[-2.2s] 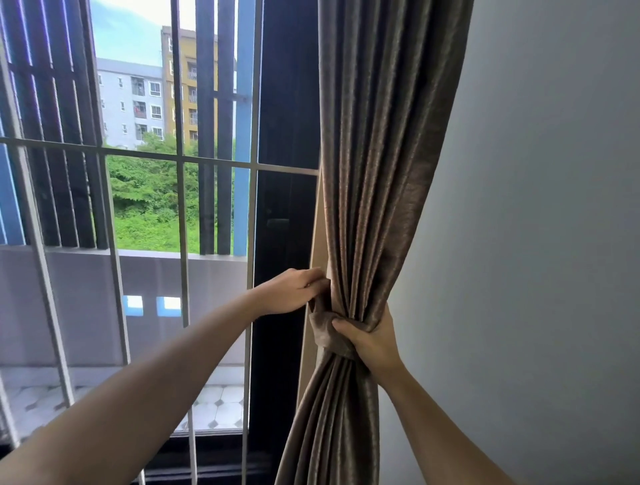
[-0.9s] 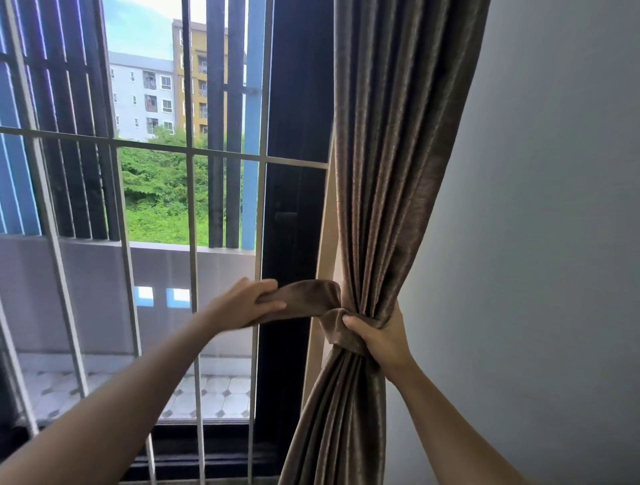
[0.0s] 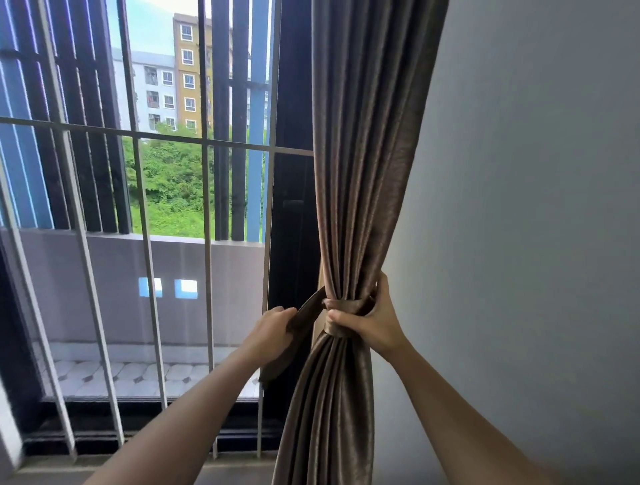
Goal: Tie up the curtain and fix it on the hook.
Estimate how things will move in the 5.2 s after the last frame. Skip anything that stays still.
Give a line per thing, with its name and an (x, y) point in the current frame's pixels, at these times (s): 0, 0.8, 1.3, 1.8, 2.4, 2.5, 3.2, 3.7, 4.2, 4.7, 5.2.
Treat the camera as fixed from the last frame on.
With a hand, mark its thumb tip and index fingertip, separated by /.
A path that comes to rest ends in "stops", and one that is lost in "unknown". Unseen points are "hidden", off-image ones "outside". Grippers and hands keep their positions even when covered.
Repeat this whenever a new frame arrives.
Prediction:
brown pleated curtain: (358, 205) (347, 207) (350, 210) (344, 209) (336, 207) (334, 207) (331, 209) (330, 209) (331, 209) (342, 212) (350, 210)
brown fabric tieback: (335, 313) (326, 310) (332, 313) (340, 314) (333, 295) (333, 293) (340, 301) (342, 301) (340, 301) (335, 311) (335, 311)
left hand: (292, 327)/(296, 324) (290, 318)/(280, 325) (337, 326)/(338, 324) (317, 318)/(341, 309) (337, 300)/(317, 276) (339, 295)/(323, 278) (330, 287)/(324, 281) (331, 288)/(324, 279) (331, 287)/(324, 277) (324, 352)/(317, 334) (323, 365)/(308, 372)
right hand: (331, 315)/(361, 271) (330, 301)/(341, 276) (341, 300)/(352, 304) (334, 332)/(339, 309) (351, 293)/(358, 283) (348, 293)/(359, 280) (381, 304)/(381, 324) (368, 296)/(375, 282) (366, 297)/(370, 292) (337, 349)/(345, 328) (351, 349)/(351, 347)

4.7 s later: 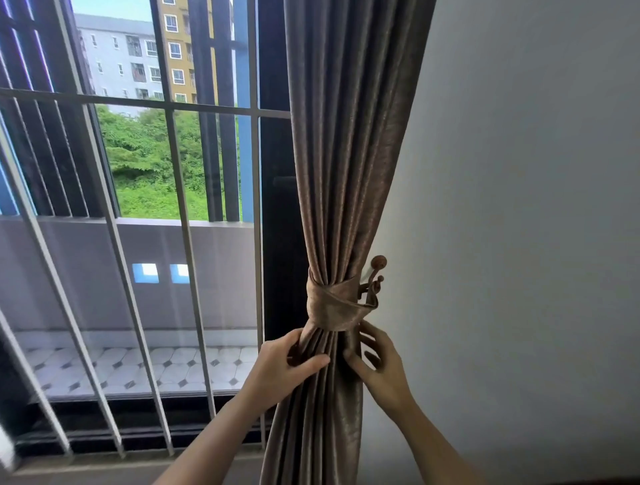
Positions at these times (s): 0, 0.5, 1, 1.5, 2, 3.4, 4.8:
brown pleated curtain: (344, 190) (354, 189) (351, 184) (364, 186) (355, 186) (362, 191) (353, 190)
brown fabric tieback: (335, 306) (335, 306) (343, 303) (351, 316) (343, 315) (350, 315) (350, 315)
left hand: (327, 358)/(319, 336) (326, 375)/(309, 383) (326, 303)/(333, 279) (337, 315)/(330, 299) (320, 309)/(317, 300) (338, 336)/(325, 347) (324, 351)/(310, 358)
right hand: (343, 352)/(351, 327) (359, 354)/(359, 351) (372, 305)/(355, 270) (378, 320)/(366, 305) (364, 321)/(361, 299) (372, 338)/(376, 352) (346, 342)/(363, 344)

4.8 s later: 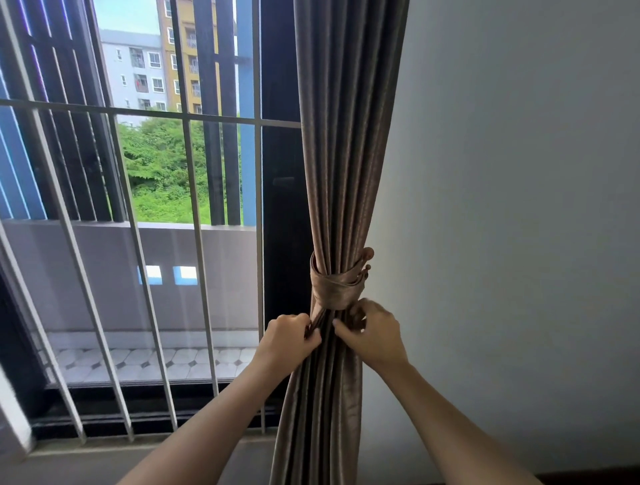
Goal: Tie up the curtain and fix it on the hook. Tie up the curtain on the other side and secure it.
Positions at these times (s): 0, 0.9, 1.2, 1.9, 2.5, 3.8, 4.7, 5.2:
left hand: (317, 326)/(305, 334) (308, 284)/(311, 279) (316, 283)/(322, 270) (317, 275)/(317, 275) (303, 250)/(304, 242) outside unknown
right hand: (336, 318)/(351, 320) (372, 277)/(364, 265) (368, 278)/(357, 271) (369, 263)/(362, 257) (360, 249)/(365, 251) outside outside outside

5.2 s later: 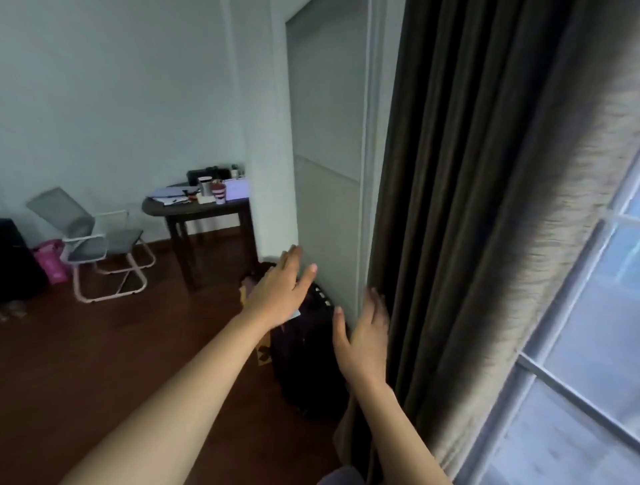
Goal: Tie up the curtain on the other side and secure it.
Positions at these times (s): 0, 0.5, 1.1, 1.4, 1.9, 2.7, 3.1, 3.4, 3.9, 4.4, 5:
brown pleated curtain: (470, 240) (470, 240) (515, 197) (508, 217) (525, 222) (505, 216) (520, 214) (520, 214) (517, 210) (516, 215) (522, 216)
left hand: (316, 263)/(300, 243) (379, 210)/(371, 183) (393, 179)/(403, 173) (397, 182)/(408, 181) (403, 210)/(414, 219) (392, 213)/(410, 201) (395, 218)/(387, 226) (399, 223)/(387, 232) (399, 237)/(381, 236) (397, 223)/(383, 228) (408, 242)/(390, 239)
right hand: (341, 309)/(369, 288) (372, 246)/(408, 228) (409, 260)/(417, 251) (401, 268)/(407, 262) (383, 274)/(399, 260) (408, 246)/(434, 232) (392, 280)/(410, 257) (374, 285)/(399, 262) (361, 292)/(390, 260) (436, 258)/(466, 238) (387, 282)/(410, 257)

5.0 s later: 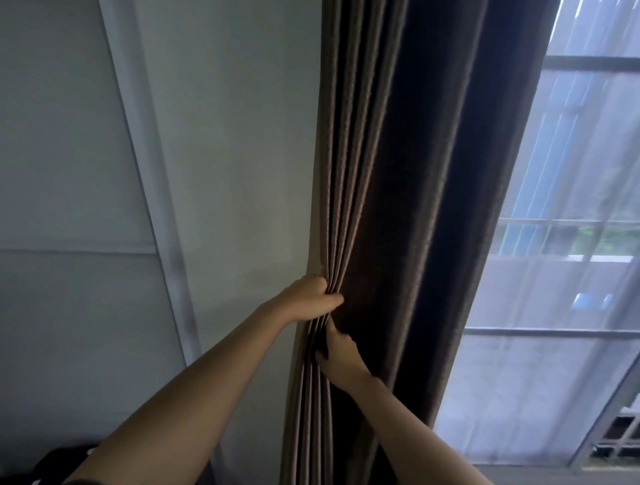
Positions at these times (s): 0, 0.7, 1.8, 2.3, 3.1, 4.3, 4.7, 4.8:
brown pleated curtain: (395, 235) (390, 238) (395, 236) (359, 225) (375, 222) (396, 219) (380, 218) (360, 218)
left hand: (340, 296)/(323, 304) (322, 293)/(310, 305) (330, 292)/(317, 305) (342, 289)/(327, 306) (343, 310)/(337, 313) (368, 290)/(373, 278) (347, 292)/(358, 286) (334, 292)/(344, 287)
right hand: (320, 350)/(320, 310) (384, 281)/(408, 256) (427, 280)/(471, 253) (346, 355)/(335, 308) (383, 264)/(373, 263) (421, 265)/(408, 268) (398, 267)/(376, 272) (383, 265)/(361, 271)

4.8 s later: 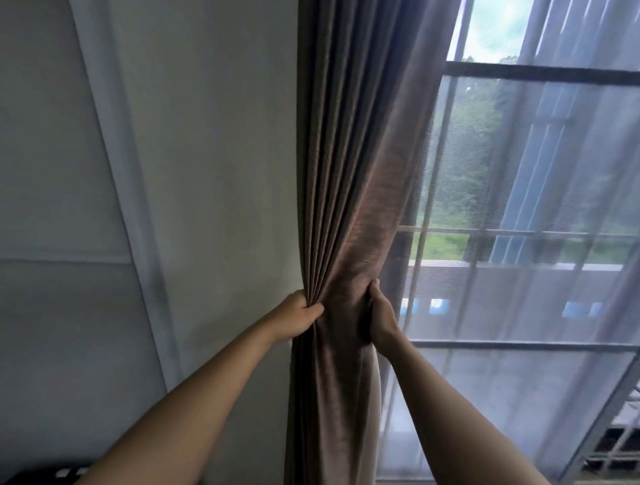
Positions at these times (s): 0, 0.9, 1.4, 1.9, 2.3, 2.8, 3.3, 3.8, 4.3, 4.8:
brown pleated curtain: (348, 228) (367, 228) (363, 228) (355, 227) (366, 228) (372, 229) (360, 228) (271, 215) (268, 229) (290, 234)
brown fabric tieback: (307, 364) (307, 364) (307, 364) (307, 364) (307, 364) (307, 364) (307, 364) (307, 364) (308, 371) (350, 381)
left hand: (319, 306)/(330, 300) (341, 309)/(328, 318) (338, 313)/(331, 328) (343, 311)/(341, 305) (383, 328)/(356, 317) (384, 329)/(370, 322) (370, 326)/(361, 322) (296, 307)/(290, 291) (287, 303)/(284, 285) (308, 314)/(305, 302)
right hand: (371, 278)/(348, 283) (386, 289)/(365, 287) (385, 292)/(356, 297) (347, 322)/(323, 336) (346, 335)/(326, 331) (343, 345)/(333, 334) (335, 358)/(319, 346) (328, 365)/(328, 362) (300, 365)/(306, 356) (340, 362)/(350, 384)

